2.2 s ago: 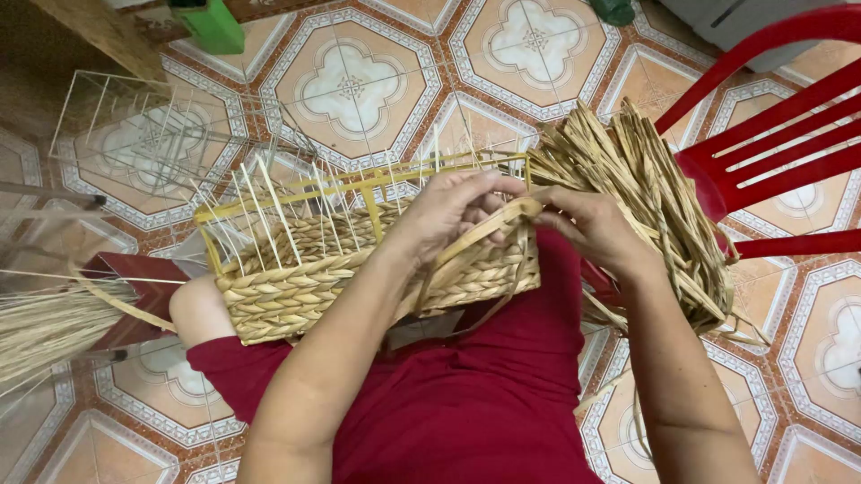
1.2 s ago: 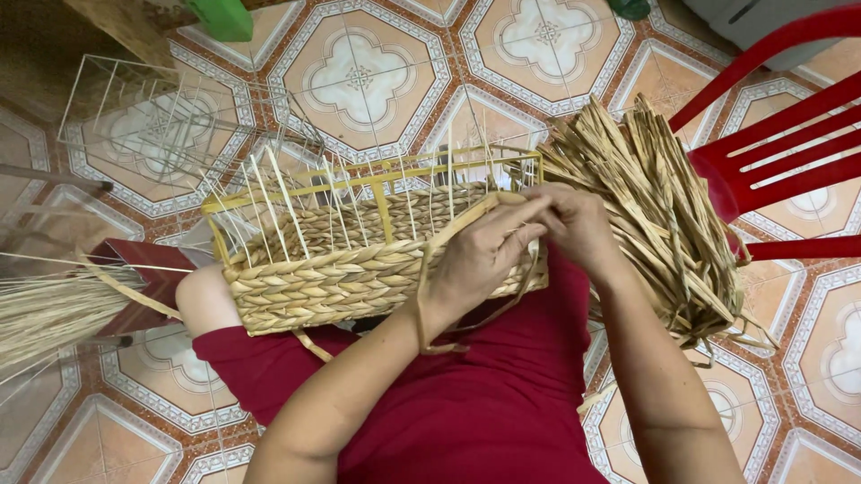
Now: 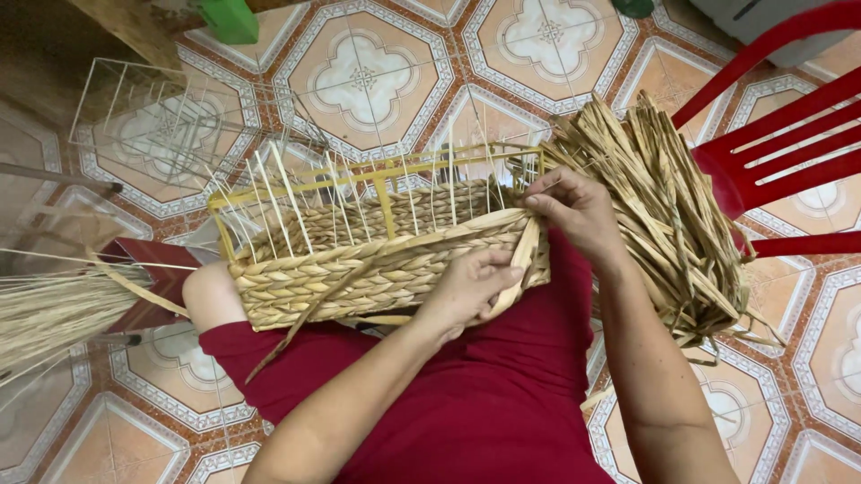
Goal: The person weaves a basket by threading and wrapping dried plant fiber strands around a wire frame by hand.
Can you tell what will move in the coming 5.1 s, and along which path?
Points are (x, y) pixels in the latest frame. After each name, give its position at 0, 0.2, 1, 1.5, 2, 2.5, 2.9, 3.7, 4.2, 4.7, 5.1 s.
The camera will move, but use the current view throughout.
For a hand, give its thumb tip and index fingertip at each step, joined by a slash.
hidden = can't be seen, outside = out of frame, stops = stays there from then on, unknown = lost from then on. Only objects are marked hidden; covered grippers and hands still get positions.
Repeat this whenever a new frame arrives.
dried fiber strand with dark brown tip: (370, 262) (368, 267) (361, 260) (363, 256) (392, 249) (422, 241) (345, 287) (469, 265) (441, 288) (459, 276) (474, 218)
pale dried fiber strand: (509, 289) (521, 258) (455, 322) (441, 326) (395, 318) (440, 176) (414, 111) (406, 155) (424, 257) (417, 245) (279, 292)
left hand: (523, 272)/(518, 268) (550, 294)/(515, 258) (454, 305)/(463, 315) (525, 226)/(532, 245) (482, 217)/(475, 212) (409, 185)/(414, 173) (498, 215)/(494, 220) (463, 214)/(455, 188) (371, 284)/(382, 269) (435, 312)/(412, 268) (460, 238)/(448, 224)
right hand: (531, 199)/(532, 192) (527, 198)/(527, 192) (530, 196)/(529, 190) (530, 194)/(531, 188) (531, 210)/(525, 185) (514, 212)/(520, 206) (526, 210)/(529, 194) (512, 213)/(501, 205) (516, 202)/(516, 197) (514, 203)/(511, 190) (507, 227)/(499, 200)

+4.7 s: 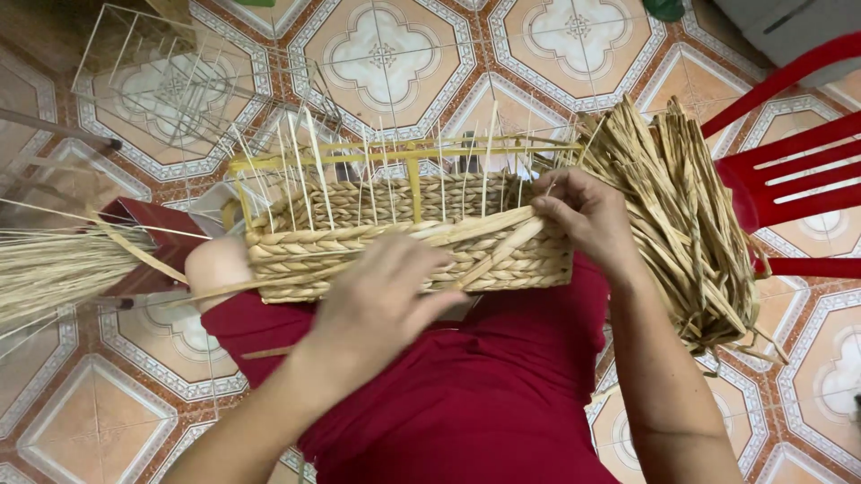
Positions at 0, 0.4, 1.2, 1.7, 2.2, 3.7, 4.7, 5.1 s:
dried fiber strand with dark brown tip: (478, 272) (500, 214) (456, 157) (357, 173) (363, 177) (352, 324) (459, 219) (381, 143)
pale dried fiber strand: (437, 237) (297, 274) (354, 264) (450, 252) (376, 291) (369, 194) (289, 248) (257, 270)
left hand: (462, 308)/(442, 262) (484, 233)/(473, 218) (526, 181)/(529, 178) (445, 217)/(448, 210) (472, 232)/(477, 222) (506, 226)/(509, 183) (439, 229)/(430, 226) (499, 235)/(481, 227)
right hand: (540, 202)/(538, 188) (533, 226)/(527, 198) (540, 199)/(536, 193) (528, 200)/(533, 198) (527, 201)/(530, 194) (511, 205)/(505, 200) (488, 229)/(484, 204) (500, 207)/(508, 198)

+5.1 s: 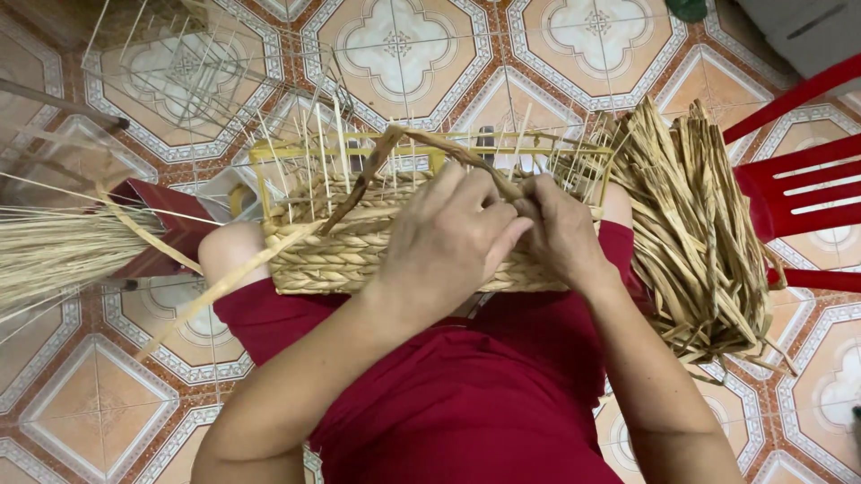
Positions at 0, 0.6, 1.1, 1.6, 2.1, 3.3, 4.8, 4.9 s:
dried fiber strand with dark brown tip: (404, 132) (409, 129) (452, 221) (412, 246) (474, 216) (467, 241) (422, 123) (414, 105)
pale dried fiber strand: (269, 255) (343, 308) (450, 248) (385, 298) (477, 217) (320, 250) (276, 247) (278, 258)
left hand: (523, 231)/(505, 222) (509, 198)/(516, 197) (433, 227)/(417, 219) (388, 231)/(358, 195) (448, 218)/(444, 205) (447, 215)/(446, 189) (473, 194)/(475, 194) (480, 187)/(475, 189)
right hand: (518, 203)/(527, 195) (515, 196)/(515, 191) (511, 200)/(514, 194) (506, 200)/(508, 187) (492, 229)/(490, 195) (499, 209)/(486, 198) (498, 200)/(496, 190) (497, 196)/(494, 190)

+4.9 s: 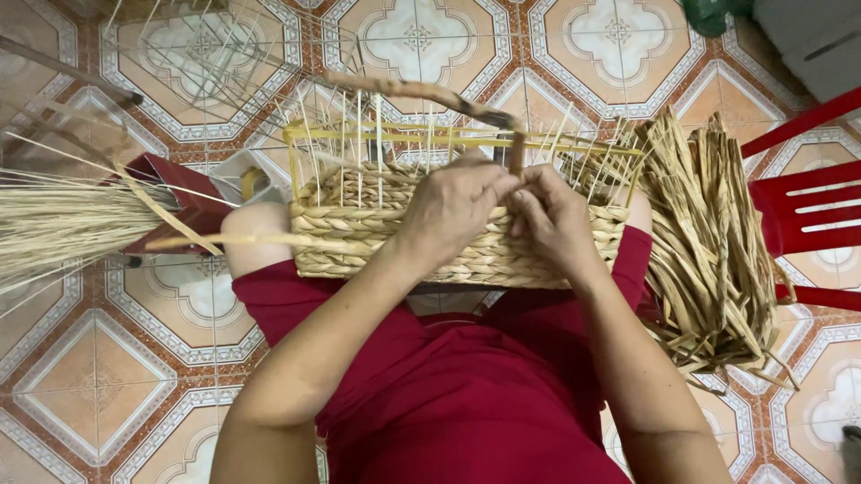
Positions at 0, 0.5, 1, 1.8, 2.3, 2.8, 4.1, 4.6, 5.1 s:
woven basket on yellow wire frame: (460, 210) (456, 208) (457, 210) (460, 213) (462, 216) (462, 209) (468, 207) (477, 199) (485, 204)
dried fiber strand with dark brown tip: (444, 97) (449, 213) (369, 221) (394, 278) (410, 315) (418, 313) (444, 331) stops
pale dried fiber strand: (296, 241) (316, 295) (296, 246) (429, 97) (526, 90) (537, 125) (431, 209) (325, 214) (355, 258)
left hand: (505, 182)/(499, 185) (439, 217)/(425, 208) (462, 211)/(459, 196) (447, 224)/(449, 213) (459, 183)/(464, 163) (453, 186)/(453, 183) (371, 210)/(389, 215) (232, 233)/(237, 211) (360, 283)/(306, 241)
right hand: (516, 194)/(514, 188) (498, 198)/(500, 193) (511, 191)/(511, 181) (488, 194)/(498, 180) (473, 195)/(473, 192) (473, 210)/(471, 198) (626, 202)/(626, 190) (634, 191)/(633, 182) (646, 191)/(645, 183)

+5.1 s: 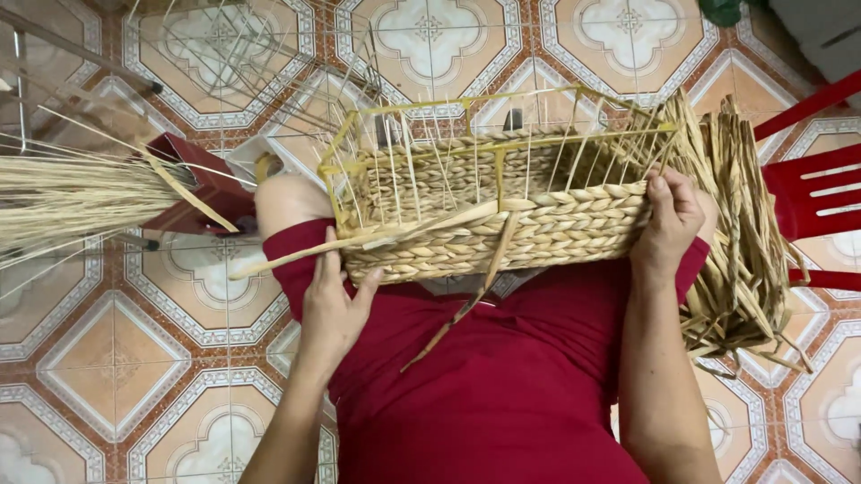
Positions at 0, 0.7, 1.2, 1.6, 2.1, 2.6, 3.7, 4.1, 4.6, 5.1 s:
dried fiber strand with dark brown tip: (474, 298) (343, 263) (422, 127) (389, 198) (372, 212) hidden (438, 234) (451, 204) (393, 157) (448, 133)
pale dried fiber strand: (370, 238) (357, 223) (347, 213) (359, 272) (353, 264) (294, 194) (337, 217) (341, 235) (289, 215) (311, 292)
left hand: (374, 262)/(323, 220) (469, 219)/(479, 203) (482, 189)/(471, 178) (507, 229)/(509, 214) (480, 263)/(472, 190) (430, 186)/(423, 164) (432, 212)/(430, 199) (423, 236)/(434, 192) (427, 194)/(409, 181) (445, 190)/(450, 184)
right hand: (657, 179)/(656, 171) (549, 190)/(539, 169) (496, 186)/(499, 175) (493, 187)/(491, 178) (493, 183)/(494, 167) (468, 197)/(470, 183) (465, 201)/(461, 190) (476, 185)/(477, 167) (455, 191)/(458, 181) (473, 189)/(473, 180)

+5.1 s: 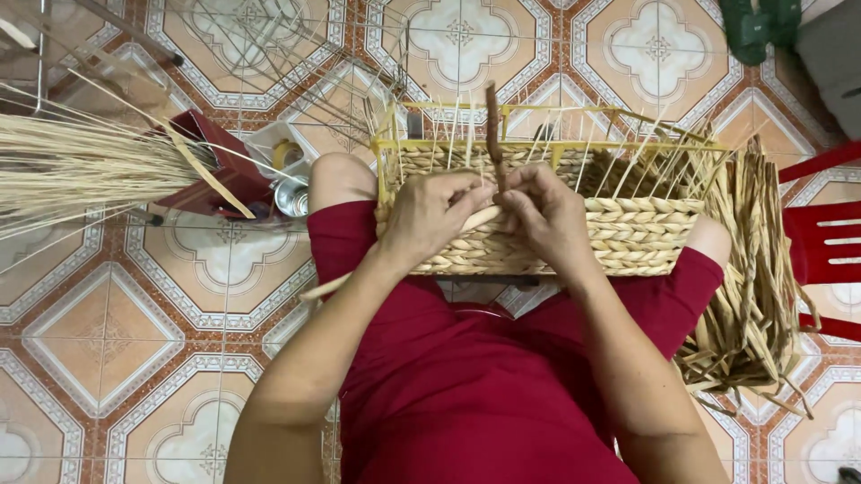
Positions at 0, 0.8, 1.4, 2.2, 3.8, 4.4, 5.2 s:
dried fiber strand with dark brown tip: (494, 137) (432, 208) (418, 202) (414, 202) (414, 202) hidden hidden
pale dried fiber strand: (336, 284) (432, 250) (413, 258) stops
tan dried fiber strand: hidden hidden hidden (662, 271) hidden (318, 224) (320, 221)
thin white stick: hidden hidden hidden hidden (511, 149) (527, 209) (535, 241)
left hand: (483, 194)/(488, 189) (416, 223)/(403, 207) (370, 196)/(368, 189) (641, 290)/(659, 226) (190, 377)/(173, 362) (485, 202)/(482, 189) (483, 216)/(485, 194)
right hand: (508, 196)/(509, 187) (492, 195)/(502, 186) (711, 242)/(727, 235) (677, 288)/(685, 276) (611, 198)/(607, 187) (513, 210)/(519, 206) (505, 234)/(511, 229)

